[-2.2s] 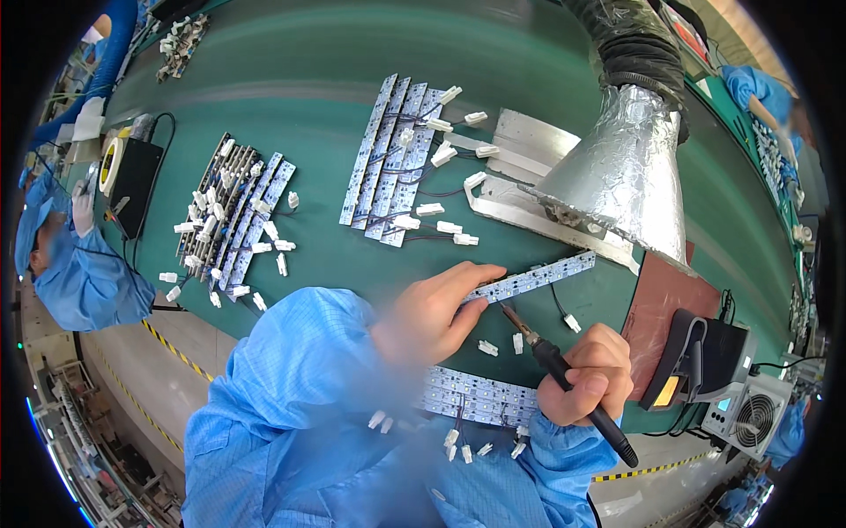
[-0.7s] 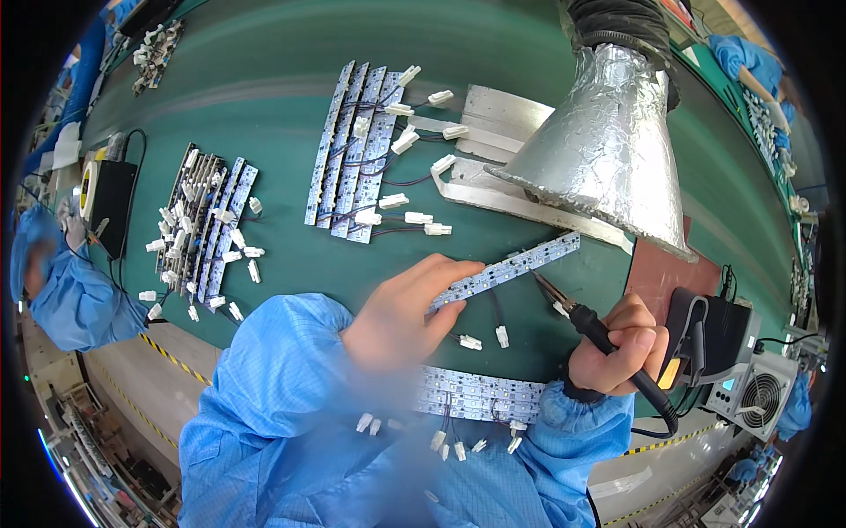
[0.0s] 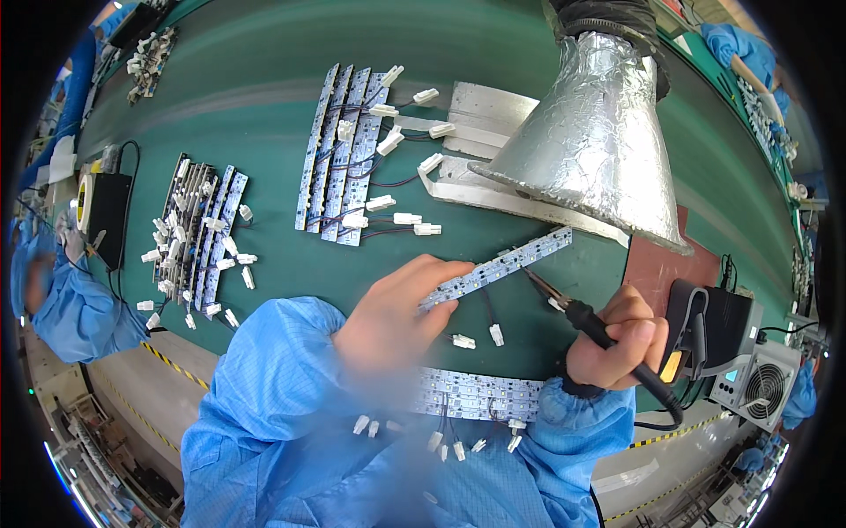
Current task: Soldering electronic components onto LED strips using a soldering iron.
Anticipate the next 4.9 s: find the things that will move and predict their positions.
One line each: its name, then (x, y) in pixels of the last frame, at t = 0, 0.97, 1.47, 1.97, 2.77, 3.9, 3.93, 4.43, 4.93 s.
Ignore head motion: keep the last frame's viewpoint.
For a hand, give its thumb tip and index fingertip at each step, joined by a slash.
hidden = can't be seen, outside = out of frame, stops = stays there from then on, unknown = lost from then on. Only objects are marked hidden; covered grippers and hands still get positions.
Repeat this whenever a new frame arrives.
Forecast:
black soldering iron: (594, 327) (626, 303) (625, 303) (624, 304) (652, 309) (658, 328) stops
LED strip with white connectors: (496, 269) (498, 264) (498, 264) (497, 266) (277, 174) hidden hidden hidden hidden
stack of LED strips: (341, 153) (341, 153) (341, 153) (341, 153) (341, 153) (422, 5) (427, 3) (495, 0) (495, 0)
left hand: (448, 305)/(465, 268) (439, 307)/(454, 269) (438, 306)/(453, 270) (439, 308)/(453, 271) (273, 244)/(261, 205) (403, 27)/outside (407, 25)/outside (372, 236)/(375, 194) (375, 390)/(390, 362)
right hand: (641, 320)/(614, 334) (674, 291)/(647, 313) (672, 292)/(644, 312) (672, 289)/(645, 313) (697, 301)/(670, 322) (683, 300)/(655, 325) (683, 301)/(655, 321) (683, 304)/(654, 309) (676, 289)/(648, 303)

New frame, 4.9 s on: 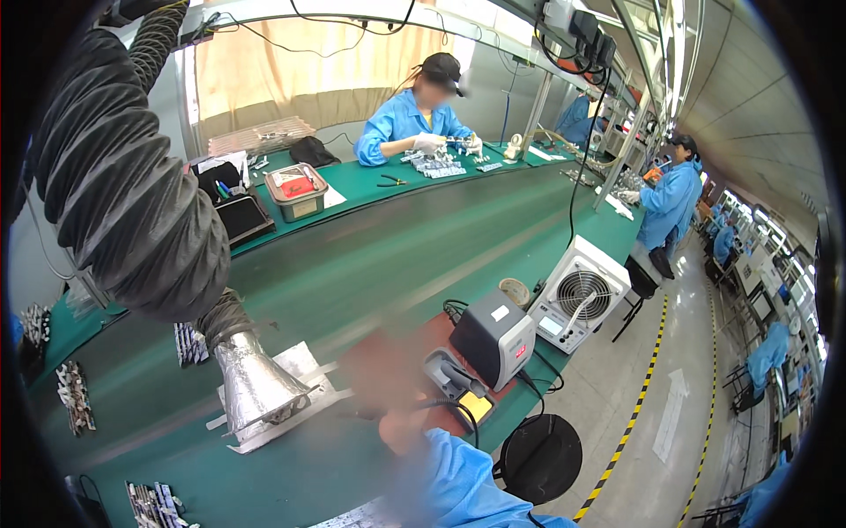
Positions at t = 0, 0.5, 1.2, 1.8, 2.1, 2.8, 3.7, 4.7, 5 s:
black soldering iron: (410, 407) (405, 402) (399, 395) (365, 447) (306, 486) (304, 484) (344, 447) (336, 450) (336, 450)
LED strip with white connectors: (360, 512) (360, 512) (317, 508) (291, 460) stops
left hand: outside outside/(310, 523) outside/(299, 509) (278, 489)/(275, 464) (282, 489)/(276, 463) stops
right hand: (389, 380)/(389, 402) (390, 376)/(389, 398) (415, 364)/(415, 387) (379, 425)/(384, 440) (310, 482)/(324, 478) (308, 479)/(322, 478) (348, 429)/(360, 442) (340, 428)/(350, 441) (339, 427)/(350, 441)

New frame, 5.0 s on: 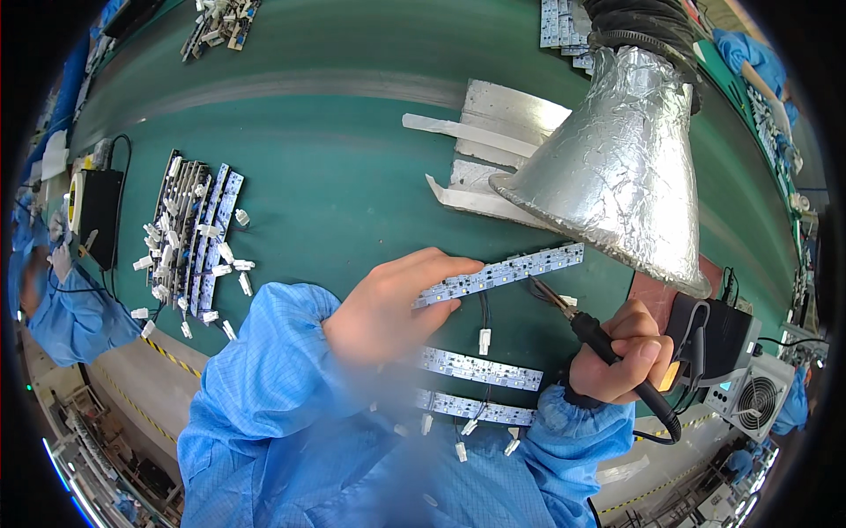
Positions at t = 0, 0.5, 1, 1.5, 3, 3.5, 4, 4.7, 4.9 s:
black soldering iron: (598, 341) (643, 337) (638, 320) (636, 318) (664, 334) (595, 385) (534, 391) (530, 396) (539, 398)
LED strip with white connectors: (500, 275) (499, 274) (499, 272) (499, 272) (346, 160) stops
LED strip with white connectors: (468, 367) (468, 367) (468, 367) (468, 367) (457, 360) (502, 294) stops
left hand: (450, 304)/(476, 269) (452, 308)/(472, 269) (446, 303)/(467, 267) (447, 303)/(467, 267) (426, 372)/(439, 344) (460, 321)/(482, 284) (458, 319)/(483, 290) stops
right hand: (650, 340)/(621, 346) (693, 336)/(662, 350) (687, 311)/(660, 332) (687, 311)/(658, 328) (711, 333)/(681, 347) (650, 402)/(622, 394) (566, 415)/(563, 400) (557, 416)/(556, 403) (579, 418)/(573, 409)

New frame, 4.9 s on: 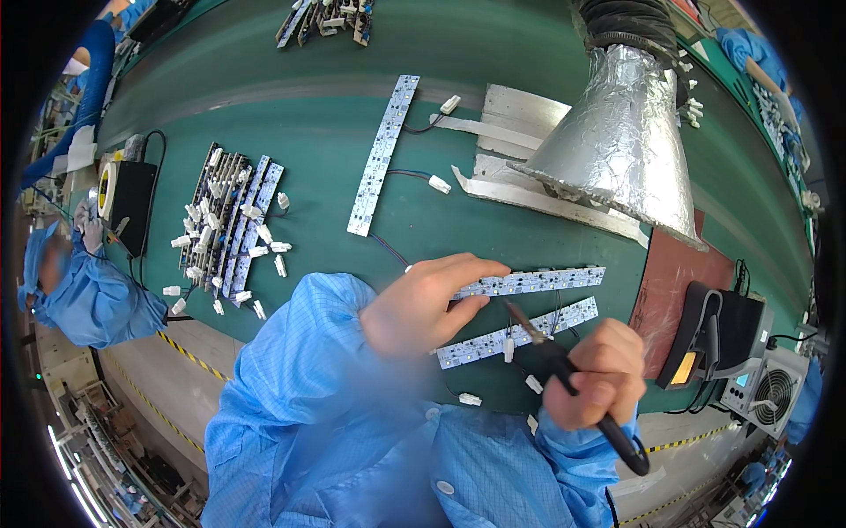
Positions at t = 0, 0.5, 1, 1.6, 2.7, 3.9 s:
black soldering iron: (560, 366) (609, 353) (603, 350) (668, 348) (645, 336) (670, 329)
LED strip with white connectors: (529, 281) (526, 282) (526, 284) (526, 286) (538, 282) (347, 144)
left hand: (481, 302)/(500, 272) (479, 306)/(501, 273) (477, 307)/(499, 277) (480, 307)/(499, 274) (471, 310)/(489, 276) (328, 208)/(321, 175)
right hand: (599, 381)/(593, 380) (653, 361)/(632, 364) (643, 357)/(624, 357) (708, 351)/(682, 363) (685, 327)/(661, 344) (708, 322)/(687, 339)

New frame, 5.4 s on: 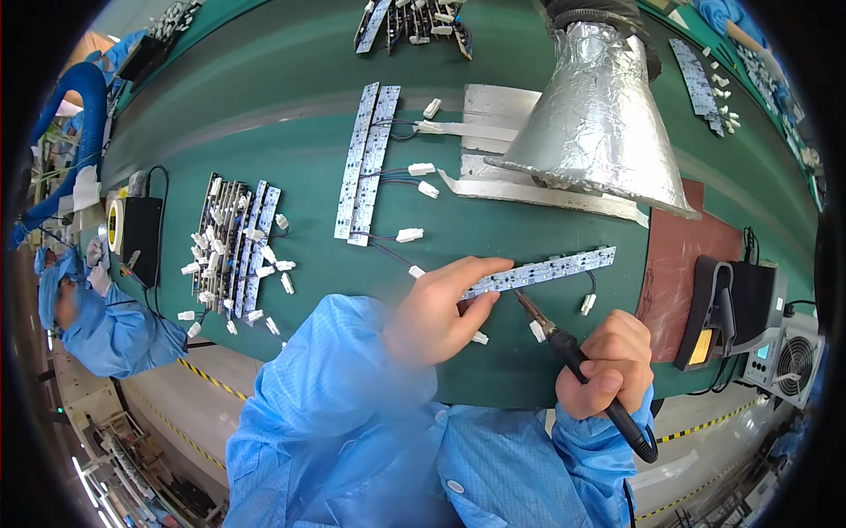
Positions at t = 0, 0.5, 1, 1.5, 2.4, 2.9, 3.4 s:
black soldering iron: (571, 355) (568, 353) (600, 349) (624, 332) (660, 324) (661, 309) (658, 308)
left hand: (494, 296)/(506, 264) (492, 297)/(505, 263) (492, 295)/(504, 263) (492, 296)/(502, 261) (489, 295)/(498, 261) (482, 293)/(490, 261) (481, 293)/(488, 263)
right hand: (608, 373)/(601, 365) (601, 371)/(594, 361) (638, 367)/(621, 361) (664, 331)/(644, 337) (705, 322)/(677, 338) (705, 296)/(679, 320) (699, 293)/(676, 320)

